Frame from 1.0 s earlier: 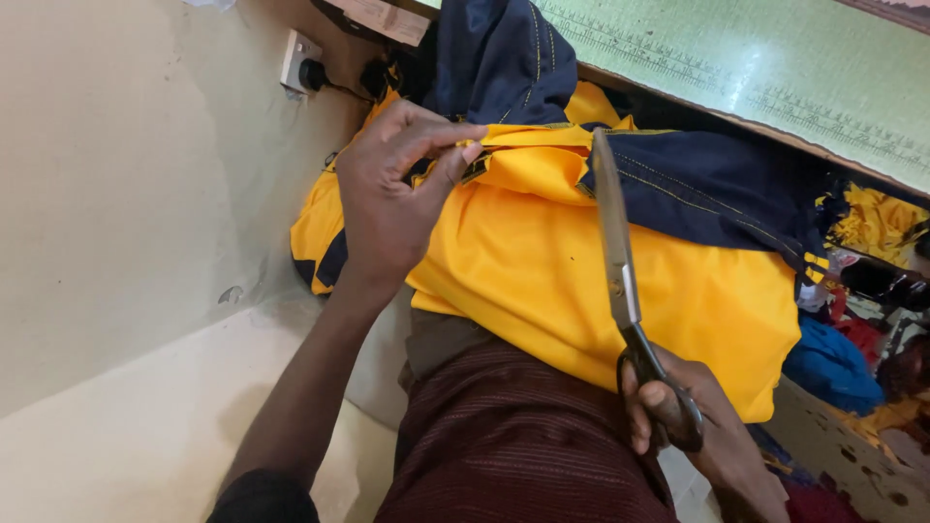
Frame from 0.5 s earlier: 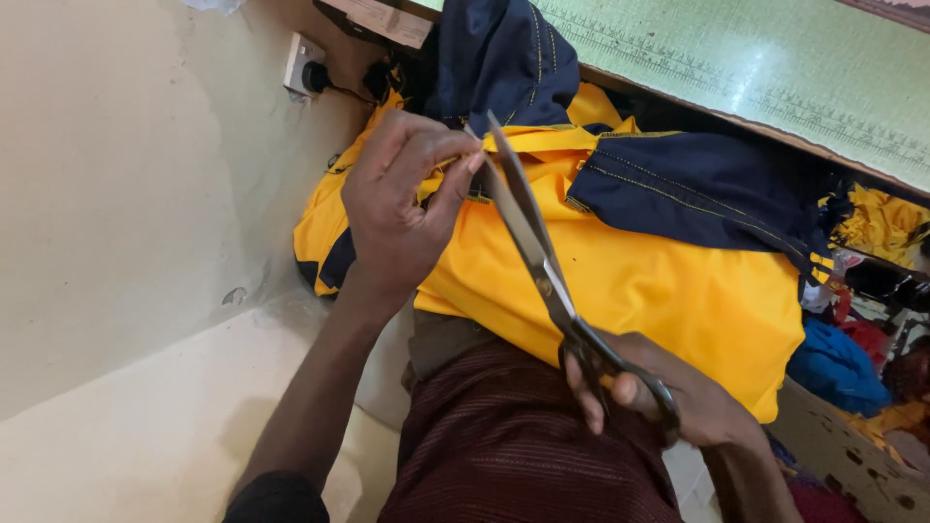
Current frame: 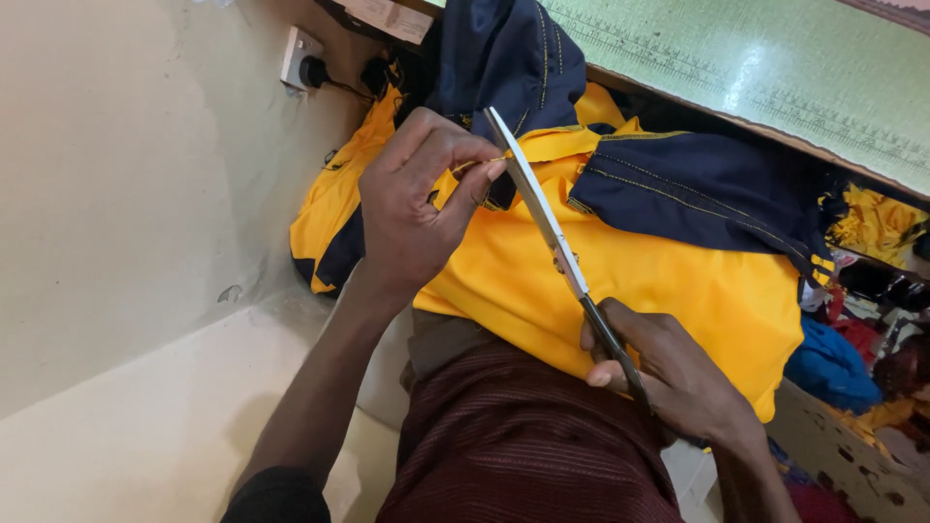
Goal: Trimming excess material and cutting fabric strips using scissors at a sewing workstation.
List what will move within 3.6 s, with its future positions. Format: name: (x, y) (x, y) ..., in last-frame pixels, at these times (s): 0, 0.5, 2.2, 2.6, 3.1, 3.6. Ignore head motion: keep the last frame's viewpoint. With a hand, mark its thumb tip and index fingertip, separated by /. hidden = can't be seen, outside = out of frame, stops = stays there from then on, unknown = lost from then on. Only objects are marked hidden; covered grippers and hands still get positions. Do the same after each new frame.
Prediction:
large black-handled scissors: (575, 279) (652, 252) outside stops
yellow and navy garment: (577, 186) (575, 190) (699, 235) (625, 247) (613, 238) (612, 235)
left hand: (496, 155)/(494, 158) (369, 153)/(372, 102) (426, 135)/(451, 105) (534, 280)/(522, 267) (500, 258)/(538, 231) (513, 233)/(527, 236)
right hand: (581, 370)/(589, 355) (656, 342)/(639, 350) outside/(911, 362) (727, 349)/(719, 341) (652, 308)/(650, 295) (645, 272)/(601, 248)

